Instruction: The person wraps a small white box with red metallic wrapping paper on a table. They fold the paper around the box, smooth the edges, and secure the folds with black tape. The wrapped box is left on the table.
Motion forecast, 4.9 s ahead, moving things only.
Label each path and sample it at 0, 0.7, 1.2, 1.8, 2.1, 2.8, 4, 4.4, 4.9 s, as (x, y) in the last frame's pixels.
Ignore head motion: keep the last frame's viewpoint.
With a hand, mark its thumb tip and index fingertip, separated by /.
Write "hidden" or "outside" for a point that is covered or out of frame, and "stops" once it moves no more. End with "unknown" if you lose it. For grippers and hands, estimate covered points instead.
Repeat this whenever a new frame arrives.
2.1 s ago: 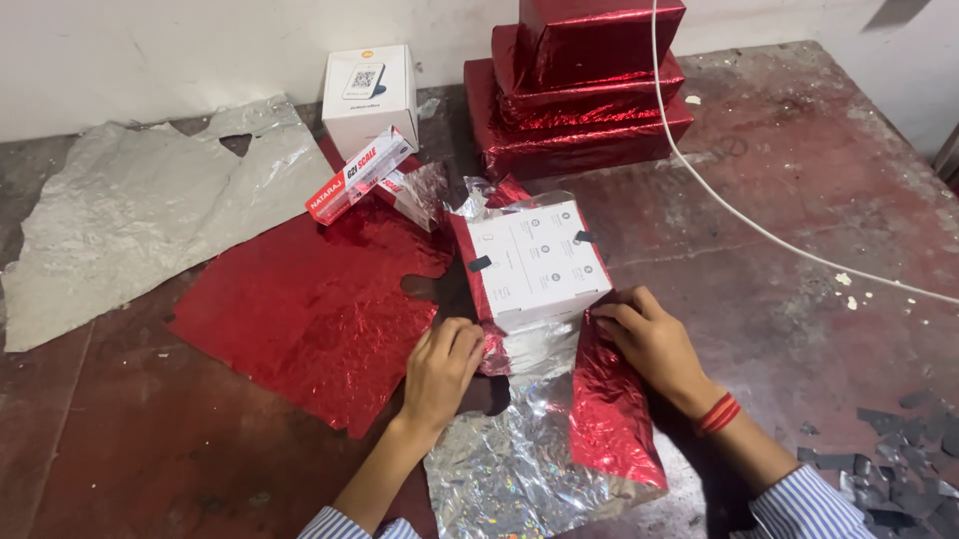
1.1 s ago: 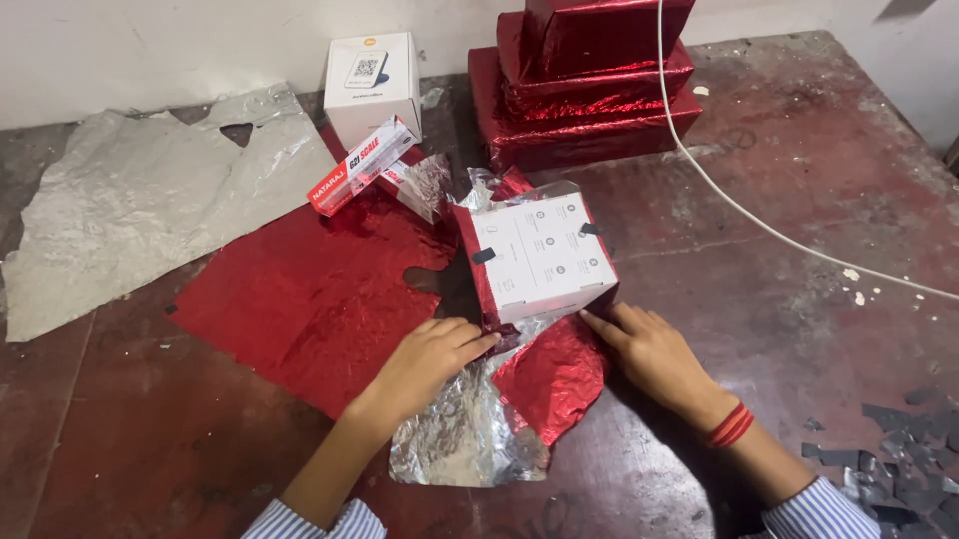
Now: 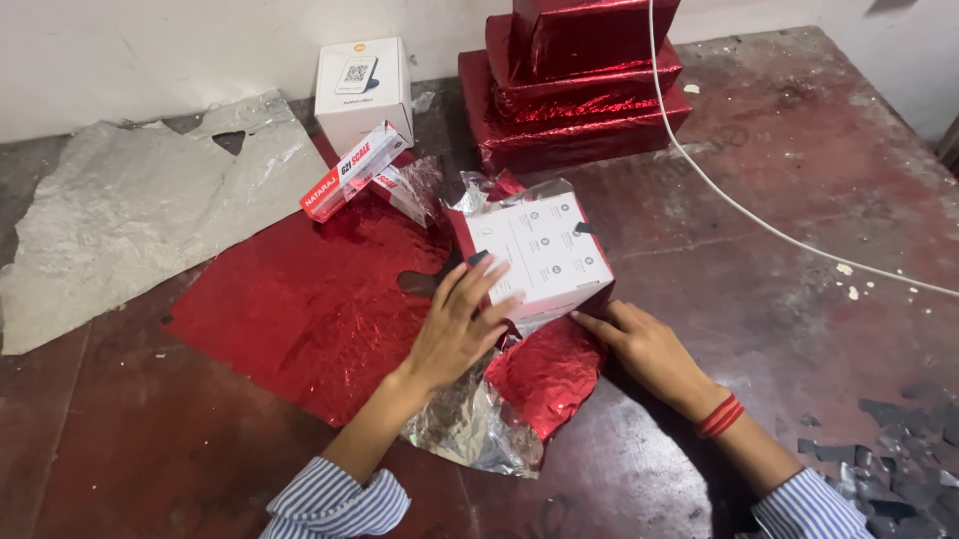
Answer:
red metallic wrapping paper: (521, 371) (525, 387) (520, 381) (545, 376) (530, 373) hidden (517, 376) stops
piece of black tape: hidden hidden hidden hidden hidden (811, 423) (509, 320) stops
left hand: (503, 324)/(513, 296) (509, 325)/(516, 265) (508, 325)/(513, 266) (496, 316)/(506, 265) (496, 316)/(506, 262) unknown
right hand: (605, 345)/(573, 311) (508, 349)/(529, 335) (518, 329)/(527, 325) (806, 411)/(824, 386) (816, 434)/(824, 425) (820, 427)/(830, 422) (524, 327)/(523, 315) (518, 323)/(519, 311) (515, 322)/(519, 311)

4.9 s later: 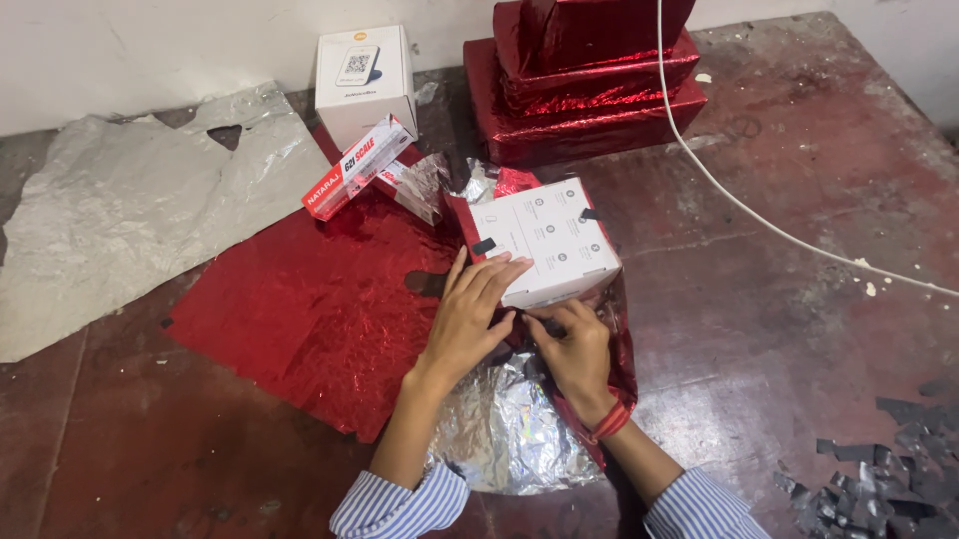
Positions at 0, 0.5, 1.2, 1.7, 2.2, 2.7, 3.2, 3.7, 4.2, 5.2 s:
red metallic wrapping paper: (527, 377) (528, 374) (526, 370) (528, 371) (532, 367) (544, 368) (526, 357) (522, 355) (504, 352) (508, 353)
left hand: (512, 314)/(525, 261) (512, 312)/(526, 261) (512, 309)/(524, 257) (509, 308)/(523, 255) (510, 310)/(524, 255) (508, 309)/(521, 255) (515, 308)/(521, 254) (594, 281)/(554, 223) (587, 278)/(567, 213) (586, 276)/(568, 224)
right hand: (530, 321)/(534, 310) (529, 311)/(578, 294) (526, 306)/(573, 256) (535, 305)/(567, 258) (566, 325)/(598, 280) (607, 311)/(615, 300) (583, 307)/(592, 280) (581, 312)/(592, 287) (584, 332)/(585, 294) (885, 438)/(890, 432)

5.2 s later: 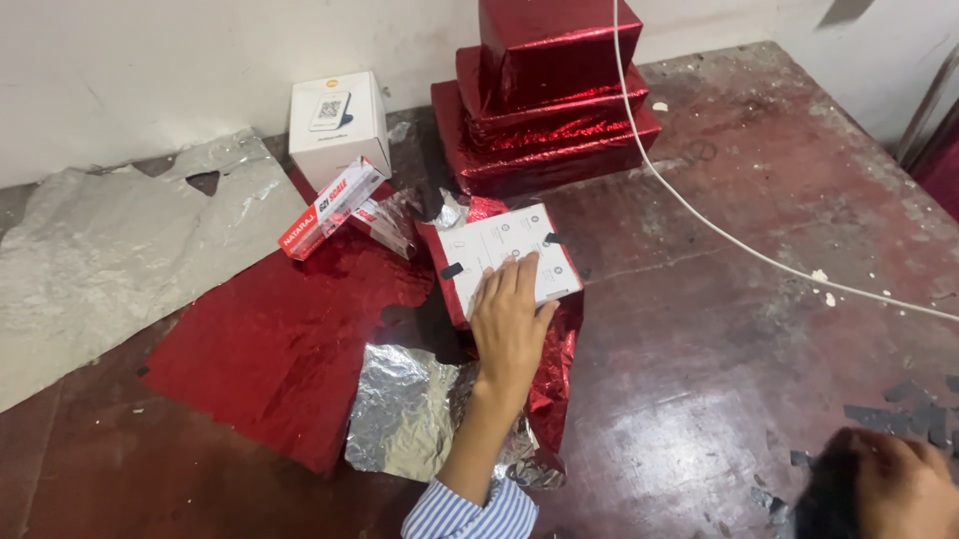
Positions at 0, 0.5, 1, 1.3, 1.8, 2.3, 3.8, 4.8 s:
red metallic wrapping paper: (482, 382) (473, 380) (473, 383) (473, 385) (472, 384) (473, 382) (525, 385) (524, 407)
piece of black tape: hidden (859, 415) (566, 305) (559, 302) (553, 298) stops
left hand: (555, 301)/(533, 253) (551, 305)/(531, 256) (549, 304)/(530, 253) (546, 305)/(530, 254) (543, 306)/(530, 252) (542, 306)/(529, 251) (495, 504)/(460, 461) (505, 496)/(486, 482)
right hand: (865, 445)/(868, 438) (869, 396)/(867, 385) (575, 315)/(591, 292) (570, 305)/(591, 296) (561, 301)/(568, 276) (554, 300)/(564, 287) (562, 483)/(600, 439) (606, 458)/(613, 421)

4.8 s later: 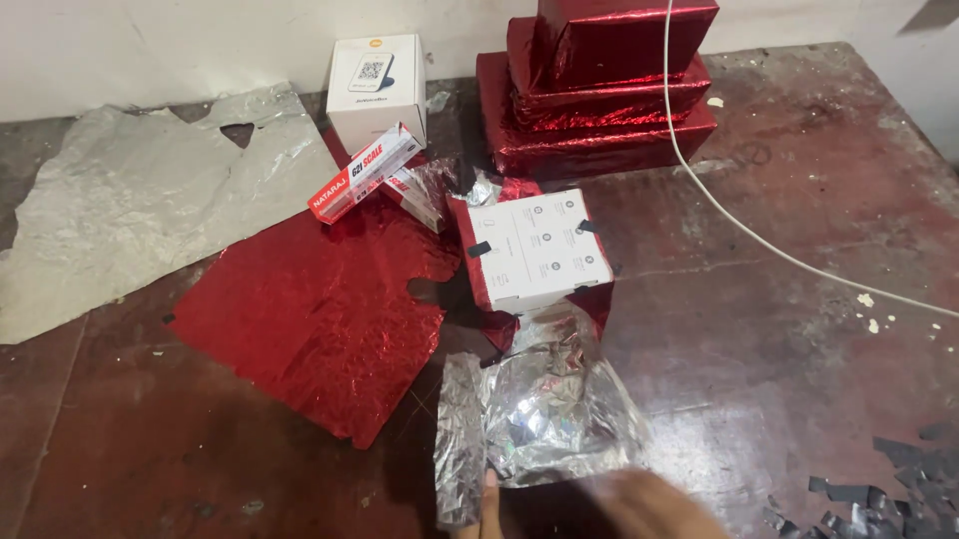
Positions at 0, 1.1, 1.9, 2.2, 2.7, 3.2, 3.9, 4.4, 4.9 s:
red metallic wrapping paper: (536, 392) (556, 391) (561, 387) (559, 376) (548, 273) (554, 266) (555, 287) (542, 264) (533, 244)
left hand: (509, 476)/(491, 460) (571, 518)/(537, 429) (515, 455)/(531, 440) (508, 433)/(517, 423) (487, 259)/(481, 234) (499, 250)/(500, 242) (496, 334)/(488, 316) (489, 317)/(472, 312) (482, 286)/(468, 281)
right hand: (625, 455)/(639, 419) (585, 516)/(575, 474) (613, 407)/(594, 358) (630, 389)/(624, 370) (637, 297)/(638, 292) (594, 294)/(604, 260) (607, 314)/(607, 295) (588, 281)/(595, 254) (579, 253)/(584, 224)

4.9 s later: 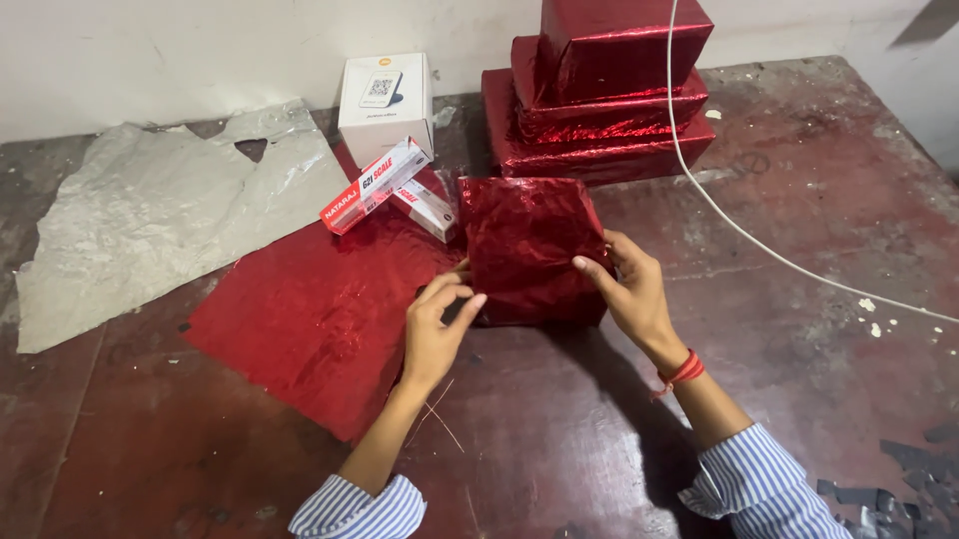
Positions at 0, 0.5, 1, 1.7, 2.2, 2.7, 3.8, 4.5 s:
small white box: (536, 260) (542, 262) (545, 271) (549, 319) (530, 335) (521, 334) (523, 331) (525, 341)
red metallic wrapping paper: (533, 255) (543, 259) (544, 262) (555, 316) (553, 338) (537, 358) (530, 345) (529, 354)
left hand: (484, 296)/(470, 291) (496, 311)/(482, 307) (505, 264)/(482, 261) (524, 269)/(499, 220) (565, 288)/(539, 217) (575, 316)/(593, 214) (469, 353)/(477, 336) (492, 417)/(504, 386)
right hand: (579, 263)/(583, 235) (594, 269)/(595, 241) (582, 250)/(581, 211) (616, 331)/(639, 297) (589, 432)/(590, 378) (604, 386)/(564, 338) (597, 357)/(571, 327) (603, 391)/(574, 352)

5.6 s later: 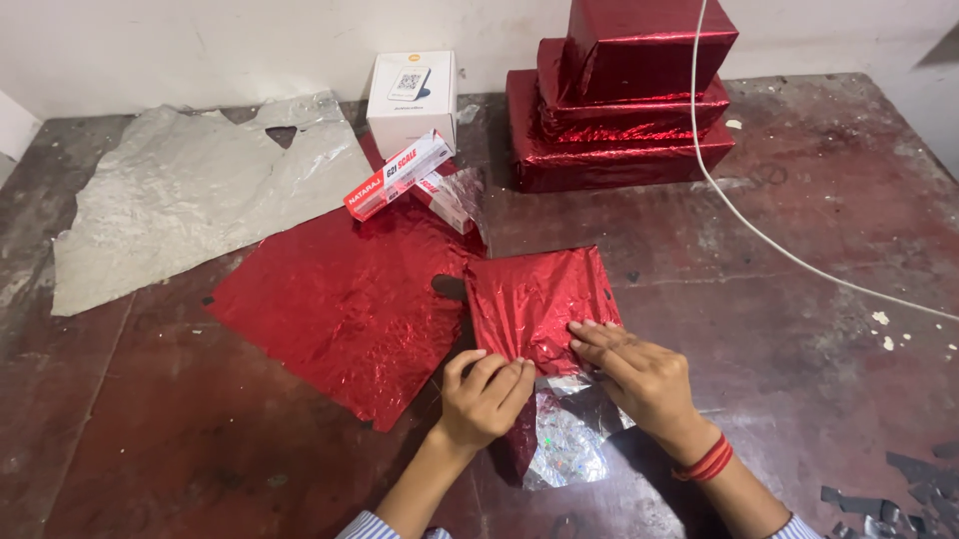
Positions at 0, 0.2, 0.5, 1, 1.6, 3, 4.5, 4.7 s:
left hand: (526, 370)/(527, 362) (527, 366)/(529, 366) (531, 372)/(527, 372) (507, 386)/(526, 338) (535, 371)/(534, 370) (538, 368)/(557, 307) (537, 365)/(575, 330) (538, 365)/(573, 329)
right hand: (596, 355)/(579, 342) (593, 355)/(580, 343) (583, 352)/(577, 340) (588, 351)/(579, 340) (593, 384)/(566, 339) (558, 384)/(542, 358) (613, 329)/(611, 319) (601, 353)/(617, 331)

